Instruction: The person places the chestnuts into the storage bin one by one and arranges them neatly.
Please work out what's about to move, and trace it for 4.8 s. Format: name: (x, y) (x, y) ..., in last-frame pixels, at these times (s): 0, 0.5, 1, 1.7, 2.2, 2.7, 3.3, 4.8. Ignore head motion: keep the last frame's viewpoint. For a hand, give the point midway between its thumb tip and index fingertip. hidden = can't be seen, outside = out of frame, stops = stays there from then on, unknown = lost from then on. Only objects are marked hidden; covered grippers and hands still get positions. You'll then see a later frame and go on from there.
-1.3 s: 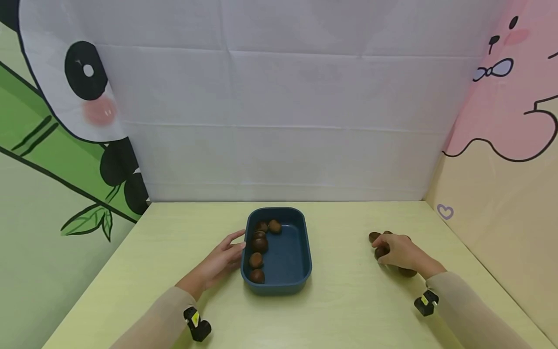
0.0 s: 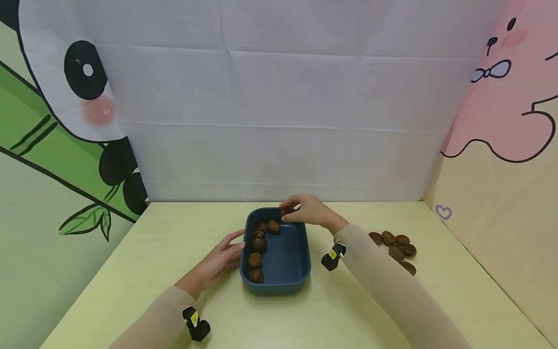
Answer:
brown chestnut: (287, 211) hidden hidden (271, 238) stops
brown chestnut: (375, 238) (375, 238) (375, 238) (375, 238) (375, 238) (375, 238) (375, 238) (355, 224)
right hand: (273, 213) (260, 223) (260, 233) (261, 231) (276, 215) (319, 214) (360, 229) (341, 225)

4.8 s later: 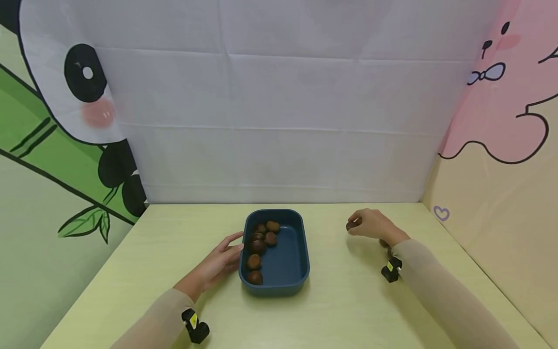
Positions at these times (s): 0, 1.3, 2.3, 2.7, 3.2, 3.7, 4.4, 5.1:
brown chestnut: (353, 225) (273, 240) (271, 252) stops
brown chestnut: (404, 277) (404, 277) (404, 277) (404, 277) (404, 277) (404, 277) (404, 266) (385, 252)
right hand: (339, 226) (263, 243) (257, 250) (271, 238) (315, 236) (370, 254) (392, 268) (370, 255)

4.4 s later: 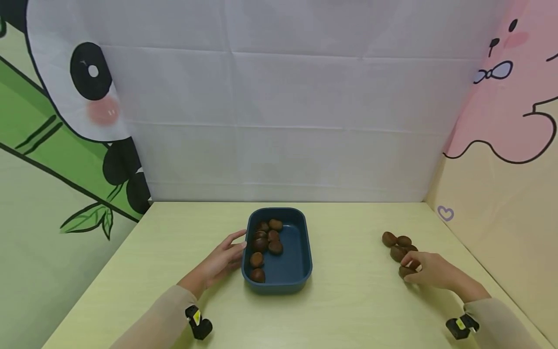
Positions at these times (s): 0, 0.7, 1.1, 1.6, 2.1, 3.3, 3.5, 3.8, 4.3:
brown chestnut: (407, 271) (388, 258) (354, 241) (306, 238) (277, 261) stops
right hand: (394, 272) (373, 260) (341, 243) (292, 240) (266, 262) (264, 261) (268, 256) (285, 244) (339, 235)

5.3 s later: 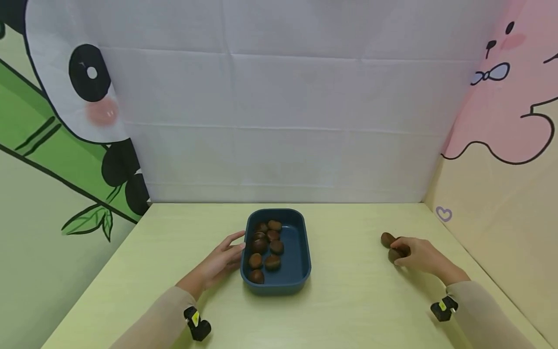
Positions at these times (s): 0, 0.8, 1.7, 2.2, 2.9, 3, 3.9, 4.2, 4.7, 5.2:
brown chestnut: (396, 255) (386, 250) (321, 241) (281, 263) (270, 278) stops
right hand: (384, 254) (373, 251) (310, 241) (272, 264) (262, 278) (262, 279) (321, 238) (358, 231) (374, 237) (370, 237)

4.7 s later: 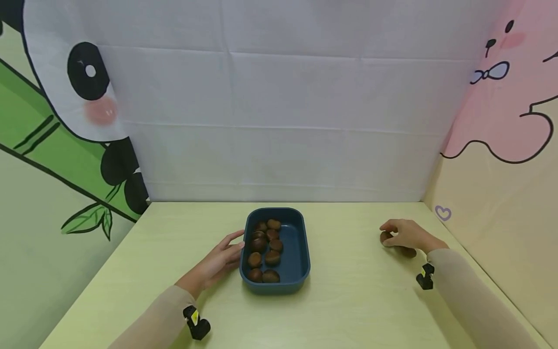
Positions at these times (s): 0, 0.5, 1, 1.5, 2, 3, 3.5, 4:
brown chestnut: (386, 238) (385, 237) (360, 232) (319, 233) (288, 262) (288, 274) stops
right hand: (373, 236) (370, 236) (347, 231) (306, 235) (277, 263) (279, 274) (289, 251) (348, 239)

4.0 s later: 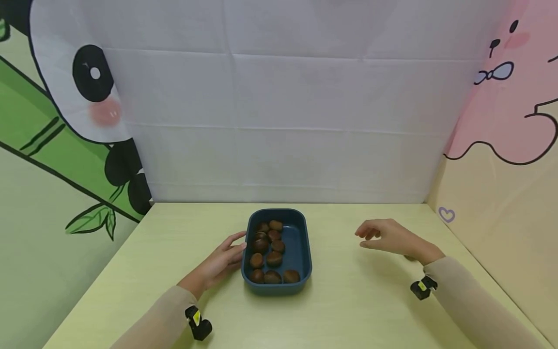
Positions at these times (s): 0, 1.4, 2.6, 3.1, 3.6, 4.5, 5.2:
brown chestnut: hidden (410, 255) (302, 242) (291, 253) (291, 261) stops
right hand: (350, 240) (394, 255) (289, 244) (279, 255) (279, 260) (295, 233) (374, 229)

